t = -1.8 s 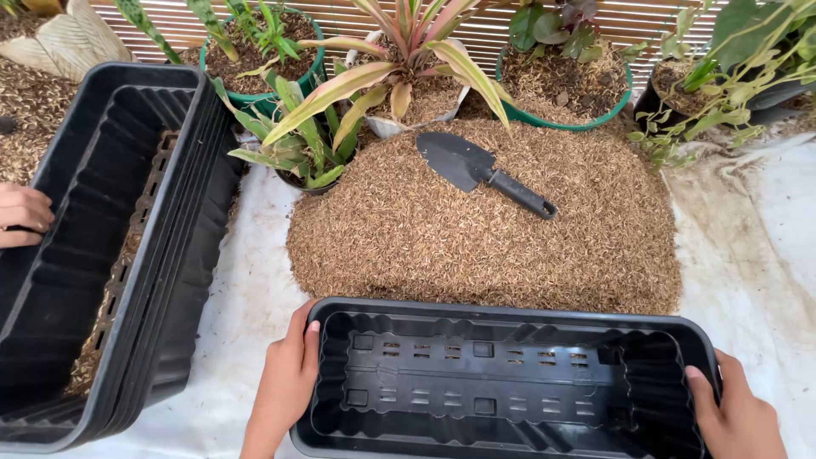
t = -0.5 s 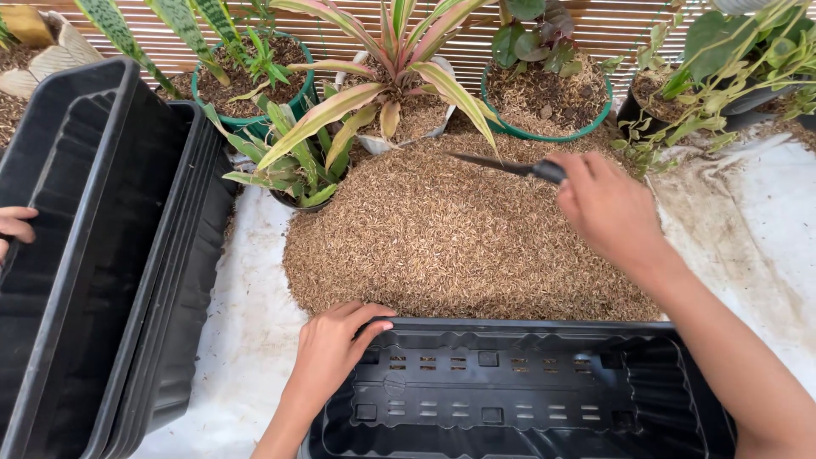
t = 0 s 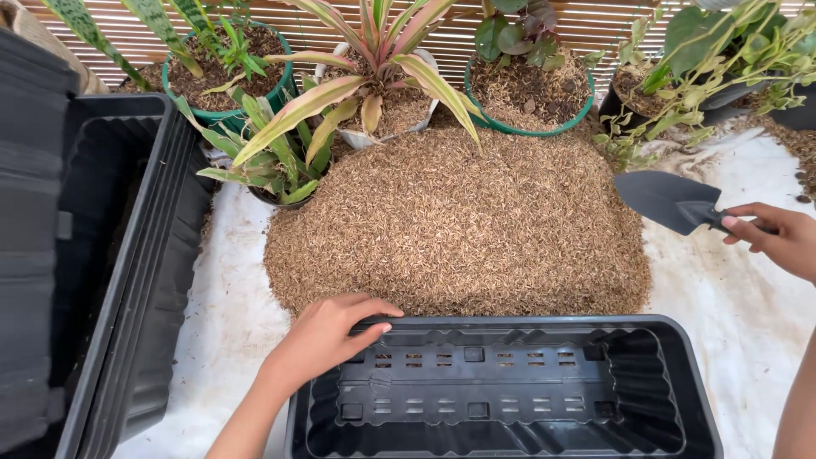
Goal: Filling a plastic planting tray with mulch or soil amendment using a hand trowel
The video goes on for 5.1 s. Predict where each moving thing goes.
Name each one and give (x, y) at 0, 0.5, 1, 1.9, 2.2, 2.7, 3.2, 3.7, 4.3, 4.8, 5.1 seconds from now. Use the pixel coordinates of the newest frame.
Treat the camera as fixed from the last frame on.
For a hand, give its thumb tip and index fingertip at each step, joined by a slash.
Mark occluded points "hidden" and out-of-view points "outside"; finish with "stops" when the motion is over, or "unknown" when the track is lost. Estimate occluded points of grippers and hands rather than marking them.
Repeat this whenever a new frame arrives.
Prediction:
black hand trowel: (691, 209) (638, 201) (591, 197) (580, 194) (571, 195) (586, 193) (591, 192) (589, 199) (538, 275) (444, 374) (448, 356)
left hand: (386, 327)/(397, 316) (402, 322)/(418, 315) (402, 322)/(417, 314) (401, 322)/(415, 314) (404, 323)/(417, 314) (403, 329)/(417, 314) (402, 322)/(415, 315) (405, 325)/(416, 315) (387, 292)/(407, 296) (389, 298)/(405, 297) (402, 334)/(416, 314)
right hand: (723, 223)/(723, 213) (662, 200)/(662, 218) (585, 194)/(585, 199) (569, 192)/(567, 191) (558, 196)/(552, 198) (571, 191)/(576, 211) (585, 184)/(590, 206) (589, 192)/(593, 214) (554, 278)/(549, 265) (457, 375)/(464, 367) (475, 359)/(464, 341)

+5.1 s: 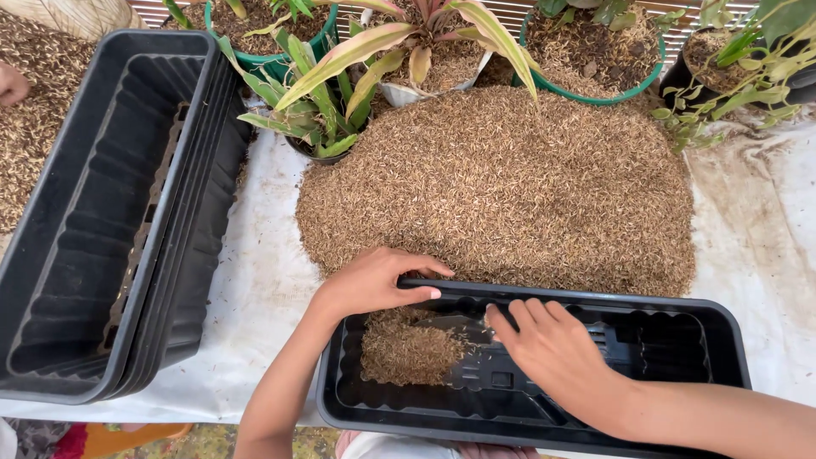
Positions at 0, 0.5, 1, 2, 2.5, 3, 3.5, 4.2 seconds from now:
black hand trowel: (478, 321) (678, 237) (732, 202) (674, 180) (664, 172) (663, 180) (650, 172) (646, 169)
black plastic planter tray: (530, 365) (521, 365) (502, 363) stops
left hand: (436, 294)/(450, 277) (422, 289)/(440, 283) (404, 286)/(426, 280) (472, 295)/(503, 288) (484, 288)/(514, 286) stops
right hand: (505, 327)/(496, 308) (738, 259)/(734, 236) (765, 224)/(776, 226) (691, 185)/(686, 186) (676, 177)/(670, 175) (645, 176)/(642, 175) (632, 166)/(625, 168) (627, 163)/(622, 161)

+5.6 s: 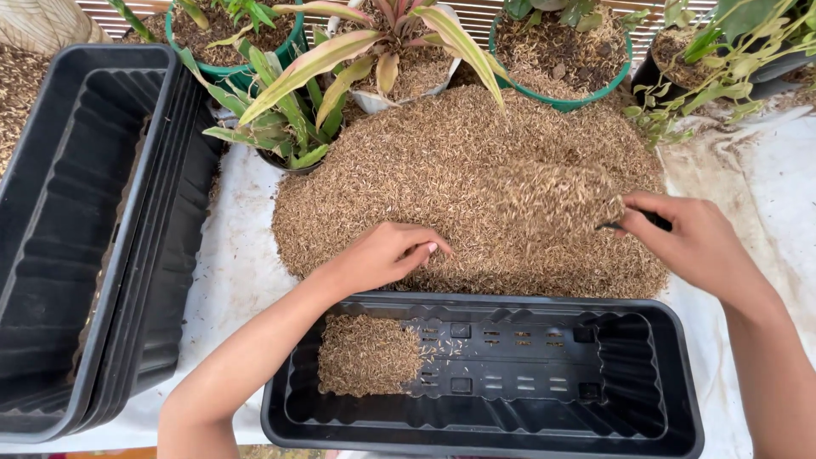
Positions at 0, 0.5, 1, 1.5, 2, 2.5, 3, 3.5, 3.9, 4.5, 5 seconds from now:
black hand trowel: (612, 219) (524, 354) (530, 326) (752, 262) (672, 220) (659, 209) (679, 201) (656, 193) (650, 193) (624, 273) (553, 353)
left hand: (434, 249)/(451, 254) (437, 270)/(456, 272) (445, 304)/(464, 299) (432, 305)/(450, 303) (437, 304)/(471, 295) (445, 306)/(486, 294) (458, 306)/(495, 294) (457, 308)/(495, 293) (454, 307)/(493, 297) (451, 294)/(480, 286) (455, 308)/(481, 296)
right hand: (628, 215)/(620, 234) (537, 356)/(531, 341) (564, 330)/(563, 308) (779, 265)/(790, 278) (655, 211)/(662, 217) (652, 208)/(648, 215) (672, 205)/(665, 216) (657, 188)/(662, 209) (657, 191)/(656, 207) (651, 289)/(630, 259) (566, 350)/(577, 336)

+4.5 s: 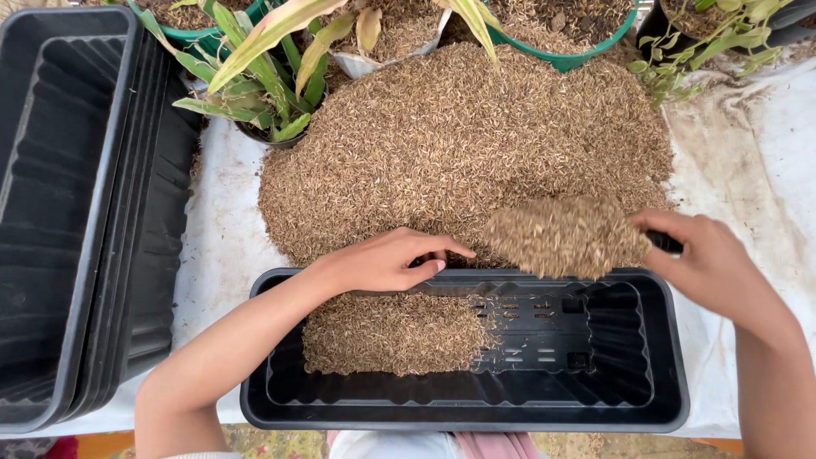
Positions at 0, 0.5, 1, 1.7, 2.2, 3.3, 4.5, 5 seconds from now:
black hand trowel: (625, 238) (550, 323) (690, 266) (669, 216) (680, 193) (665, 168) (663, 154) (652, 197)
right hand: (653, 254)/(631, 224) (564, 319)/(575, 305) (733, 281)/(732, 275) (670, 221)/(673, 231) (670, 196)/(666, 187) (666, 163)/(669, 177) (665, 150)/(669, 174) (662, 205)/(654, 189)

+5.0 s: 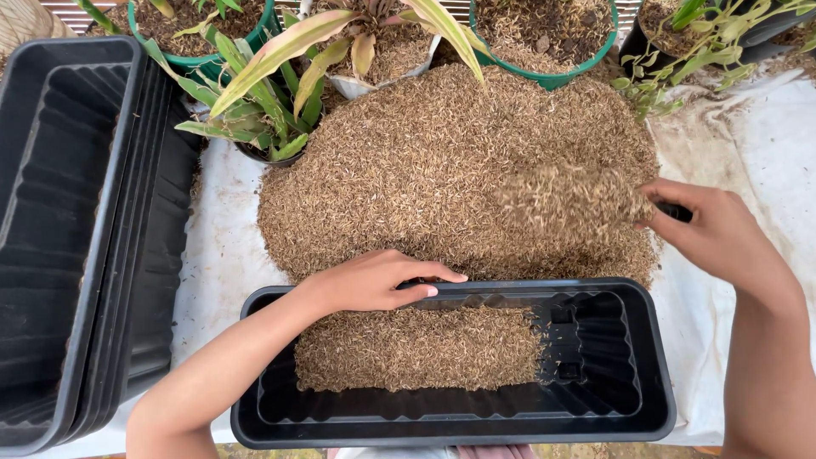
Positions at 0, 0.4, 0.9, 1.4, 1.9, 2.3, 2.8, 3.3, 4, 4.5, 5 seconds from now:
black hand trowel: (637, 208) (598, 328) (553, 336) (619, 338) (656, 290) (711, 177) (653, 202) (657, 194) (651, 179) (648, 167) (640, 175)
black plastic planter tray: (453, 362) (452, 361) (453, 360) (453, 361) (453, 364) (450, 362) (455, 355) (455, 357) (455, 358) (455, 359) (491, 356)
left hand: (433, 292)/(463, 280) (433, 293)/(464, 279) (435, 292)/(464, 282) (435, 292)/(465, 282) (435, 293)/(465, 282) (435, 288)/(466, 280) (436, 286)/(466, 278) (437, 287)/(468, 279) (439, 287)/(467, 280) (439, 286)/(468, 275) (469, 285)/(491, 281)
right hand: (647, 216)/(640, 201) (625, 330)/(610, 309) (589, 339)/(607, 325) (656, 344)/(686, 340) (703, 305)/(709, 290) (735, 198)/(751, 203) (645, 197)/(656, 195) (647, 186)/(648, 186) (648, 173)/(651, 170) (647, 158)/(649, 175) (641, 173)/(648, 184)

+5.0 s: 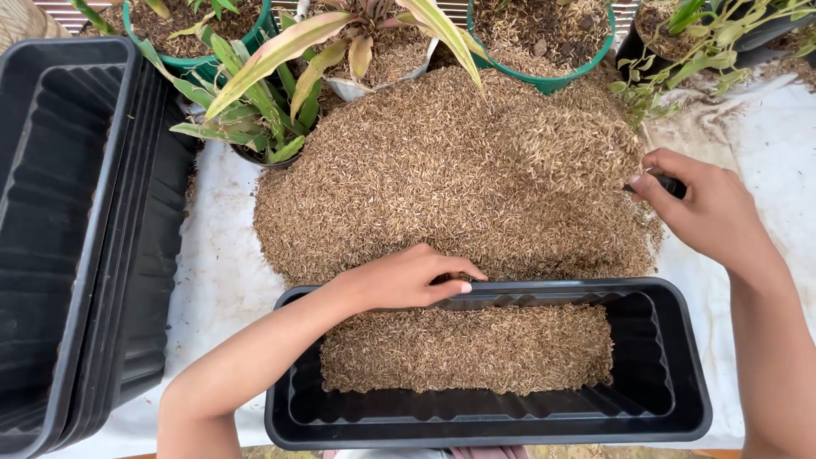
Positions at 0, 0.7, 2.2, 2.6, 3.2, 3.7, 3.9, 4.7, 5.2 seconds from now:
black hand trowel: (635, 181) (479, 342) (591, 298) (737, 288) (631, 220) (630, 216) (643, 212) (641, 192) (637, 181)
left hand: (465, 291)/(487, 287) (427, 227)/(446, 232) (443, 277)/(451, 281) (448, 279)/(456, 283) (449, 280)/(458, 285) (450, 285)/(458, 287) stops
right hand: (636, 179)/(643, 190) (490, 344)/(486, 328) (662, 320)/(647, 276) (776, 309)/(784, 302) (625, 218)/(628, 222) (621, 212)/(626, 216) (631, 208)/(635, 208) (633, 188)/(640, 192) (635, 174)/(633, 192)

